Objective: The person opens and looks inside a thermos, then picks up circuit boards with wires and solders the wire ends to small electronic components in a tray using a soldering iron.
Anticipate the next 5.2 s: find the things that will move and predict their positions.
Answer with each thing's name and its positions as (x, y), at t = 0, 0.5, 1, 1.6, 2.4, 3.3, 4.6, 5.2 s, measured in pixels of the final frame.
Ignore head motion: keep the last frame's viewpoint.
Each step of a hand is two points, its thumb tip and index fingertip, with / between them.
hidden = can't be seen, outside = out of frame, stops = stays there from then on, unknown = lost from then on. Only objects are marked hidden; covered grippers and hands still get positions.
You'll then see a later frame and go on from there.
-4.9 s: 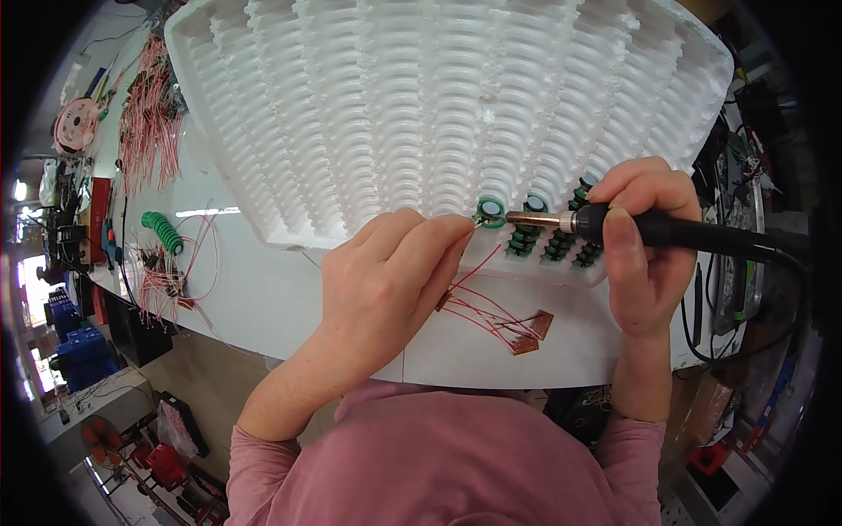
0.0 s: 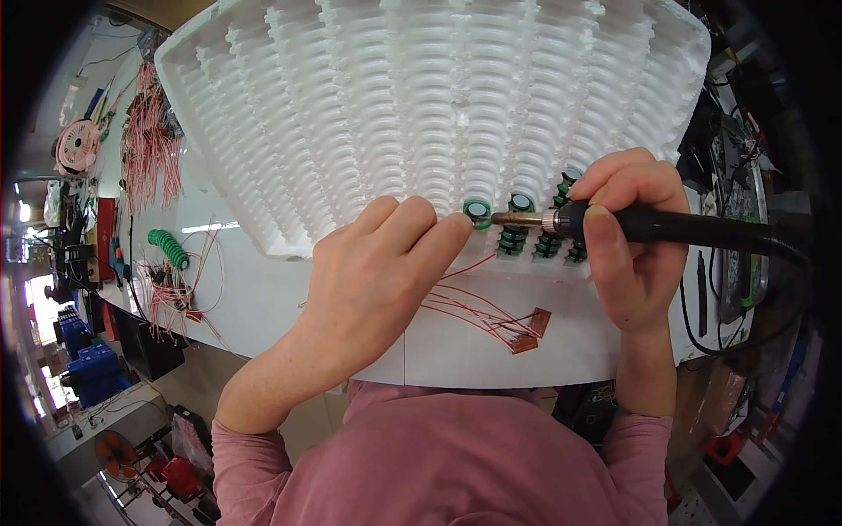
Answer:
black soldering iron: (634, 224) hidden hidden (645, 225) (676, 218) (661, 205) (674, 202) (725, 388)
small circuit board with red and white wires: hidden hidden hidden (449, 284) (453, 323) hidden (207, 301) (200, 304)
small round green speaker: (476, 212) (476, 212) (476, 212) (476, 212) (481, 228) (175, 290) (189, 245) (182, 255)

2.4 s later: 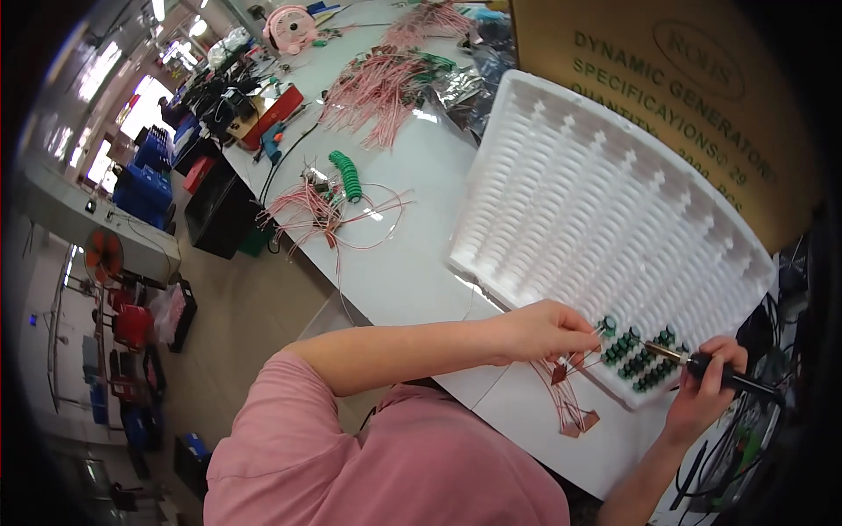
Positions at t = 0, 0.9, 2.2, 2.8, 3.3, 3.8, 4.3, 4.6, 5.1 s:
black soldering iron: (714, 371) (709, 363) (717, 362) (705, 478) outside outside outside outside outside
small circuit board with red and white wires: (559, 373) hidden (375, 237) (352, 223) stops
small circuit board with red and white wires: (570, 429) (570, 429) (570, 429) (570, 429) (584, 419) (600, 320) (617, 476) (649, 482) (637, 477)
small round green speaker: (606, 326) (363, 212) (389, 189) (364, 180) stops
left hand: (594, 340)/(593, 350) (345, 230)/(350, 231) (369, 209)/(363, 204) (508, 353)/(517, 343) (570, 424)/(586, 420) (597, 361)/(620, 335) (603, 495)/(639, 464) (607, 490)/(631, 459) (611, 462)/(621, 459)
right hand: (717, 354)/(714, 358) (716, 351)/(714, 355) (714, 346)/(715, 347) (723, 492)/(722, 477) outside outside (621, 498)/(637, 500) (649, 499)/(656, 499) (641, 494)/(651, 493)

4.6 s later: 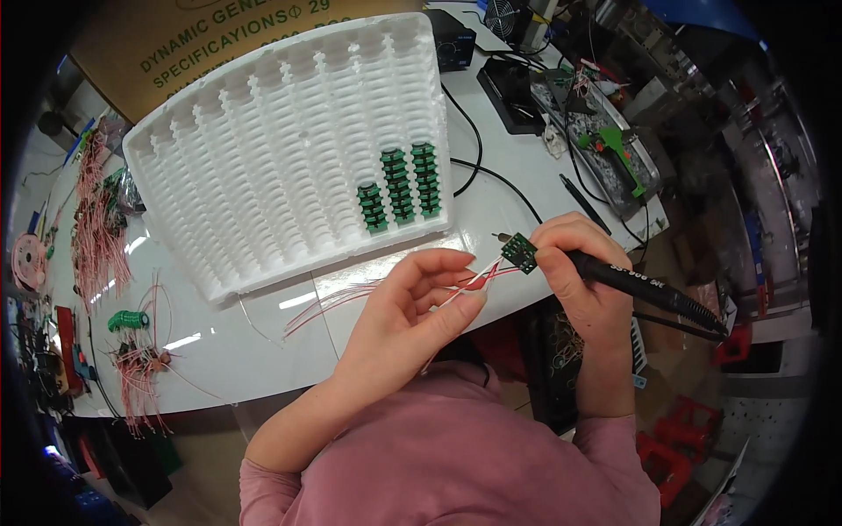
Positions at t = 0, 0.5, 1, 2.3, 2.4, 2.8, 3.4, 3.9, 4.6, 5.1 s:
black soldering iron: (599, 271) (587, 281) (579, 299) (550, 312) (547, 315) (546, 318) (528, 208) (429, 96) (403, 104) (412, 102)
small circuit board with red and white wires: (520, 252) (504, 263) (487, 286) (481, 363) (481, 361) (485, 362) (311, 417) (396, 246) (399, 237) (403, 234)
left hand: (478, 301)/(470, 259) (455, 282)/(455, 269) (456, 293)/(452, 270) (459, 320)/(467, 307) (458, 322)/(466, 309) (461, 322)/(470, 313) (315, 343)/(316, 337) (354, 190)/(369, 194) (351, 185)/(371, 194) (356, 183)/(374, 191)
right hand: (532, 259)/(539, 251) (519, 265)/(525, 254) (503, 288)/(512, 276) (470, 303)/(478, 283) (472, 304)/(478, 285) (480, 305)/(480, 292) (519, 239)/(533, 208) (436, 70)/(445, 88) (396, 103)/(408, 104) (398, 111)/(406, 105)

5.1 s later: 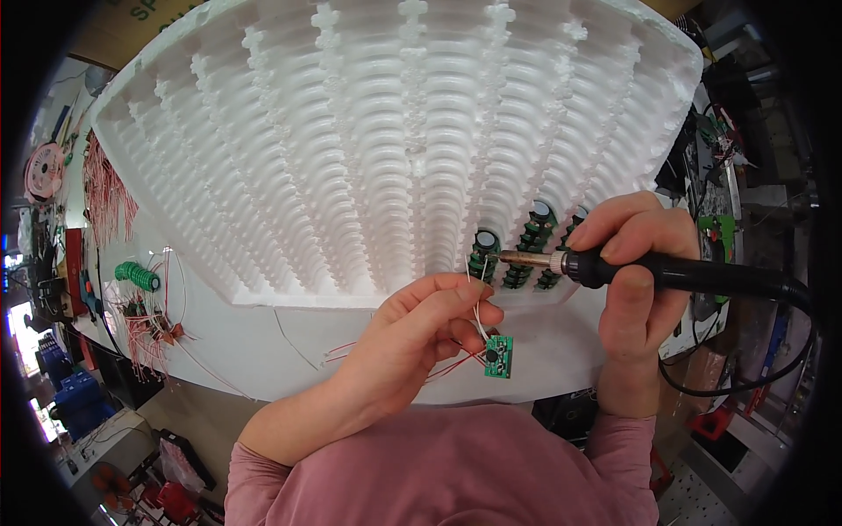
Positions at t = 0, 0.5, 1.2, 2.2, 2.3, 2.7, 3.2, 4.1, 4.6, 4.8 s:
black soldering iron: (631, 271) (635, 275) (631, 279) (632, 278) (632, 278) (641, 261) (659, 334) (631, 298) stops
small circuit board with red and white wires: (499, 356) (499, 358) (497, 358) (498, 355) (497, 356) (502, 332) (501, 377) (495, 391) stops
left hand: (464, 287)/(484, 294) (465, 288)/(485, 295) (464, 287)/(484, 294) (461, 287)/(481, 294) (463, 286)/(481, 292) (466, 298)/(475, 292) (468, 323)/(483, 311) (460, 314)/(486, 319) stops
right hand: (605, 286)/(614, 247) (604, 282)/(615, 250) (605, 287)/(614, 254) (628, 280)/(626, 250) (624, 280)/(625, 247) (642, 258)/(638, 232) (682, 331)/(666, 296) (583, 274)/(594, 272) (576, 273)/(593, 275) (575, 277)/(589, 278)

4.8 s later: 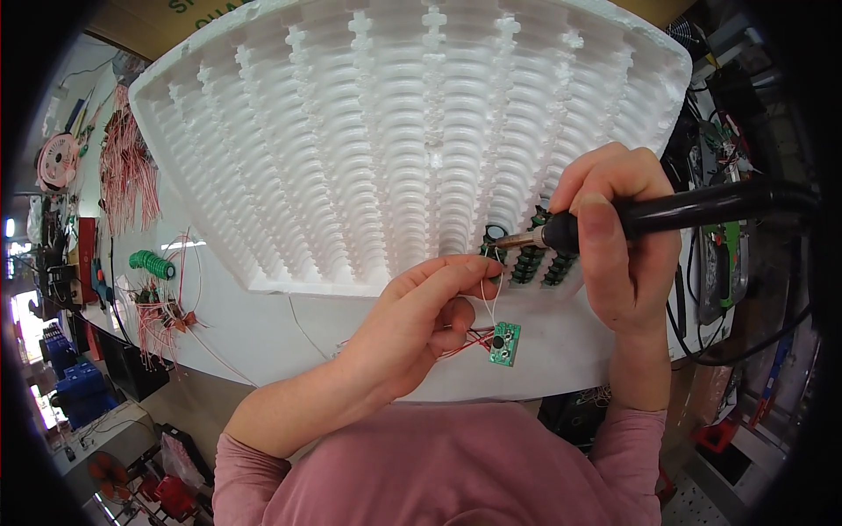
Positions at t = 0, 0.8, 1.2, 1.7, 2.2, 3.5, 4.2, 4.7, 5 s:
small circuit board with red and white wires: (504, 343) (493, 344) (494, 347) (493, 349) (495, 350) hidden (487, 349) (493, 348) (494, 348)
left hand: (472, 262)/(496, 271) (468, 267)/(485, 274) (468, 268)/(484, 275) stops
right hand: (569, 202)/(582, 205) (564, 200)/(569, 203) (567, 202)/(570, 205) (565, 209)/(572, 212) (562, 203)/(577, 213) (554, 207)/(571, 213) stops

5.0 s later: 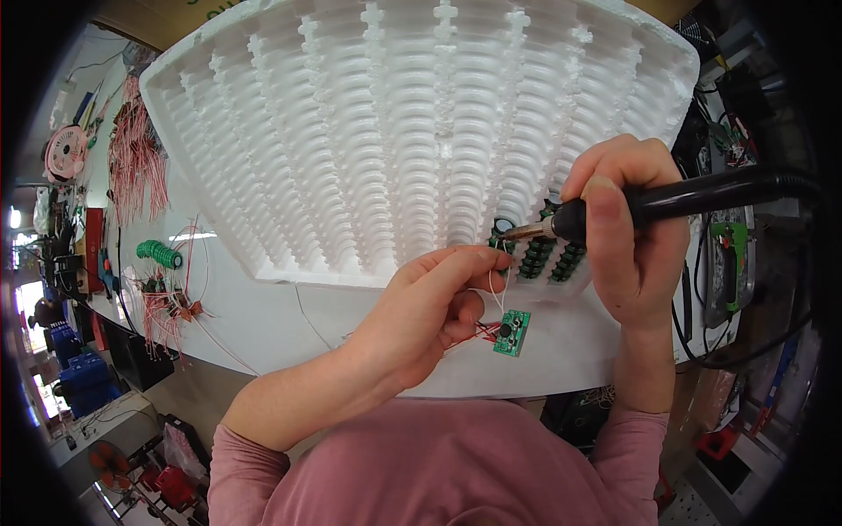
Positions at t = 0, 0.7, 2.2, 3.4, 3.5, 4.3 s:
black soldering iron: (634, 208) (633, 209) (635, 209) (690, 252) (688, 250) (654, 221)
small circuit board with red and white wires: (512, 333) (510, 332) (510, 332) (504, 346) stops
left hand: (488, 253)/(505, 266) (489, 255)/(504, 266) (485, 253)/(502, 265) (503, 270)/(508, 276) stops
right hand: (578, 184)/(592, 189) (576, 186)/(592, 190) (581, 186)/(594, 187) (668, 222)/(665, 217) (661, 223)/(661, 219) (597, 195)/(610, 206)

